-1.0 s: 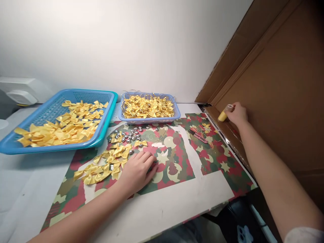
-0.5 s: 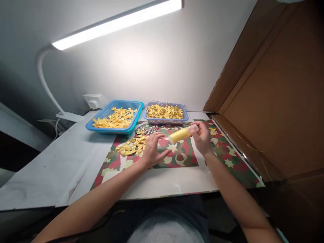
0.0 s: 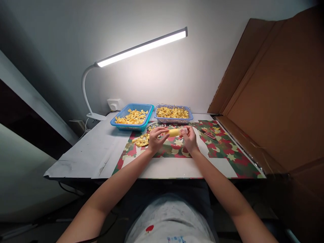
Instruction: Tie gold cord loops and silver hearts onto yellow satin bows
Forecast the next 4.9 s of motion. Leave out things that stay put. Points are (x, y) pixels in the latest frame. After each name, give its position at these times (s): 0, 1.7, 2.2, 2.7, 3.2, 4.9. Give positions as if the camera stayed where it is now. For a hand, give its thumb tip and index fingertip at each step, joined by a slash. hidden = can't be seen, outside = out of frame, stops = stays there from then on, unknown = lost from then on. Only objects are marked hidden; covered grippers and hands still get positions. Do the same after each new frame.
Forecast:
spool of gold cord: (175, 132) hidden (204, 125) (209, 123) (195, 120) (190, 127)
left hand: (169, 133)/(168, 130) (118, 124)/(117, 124) unknown

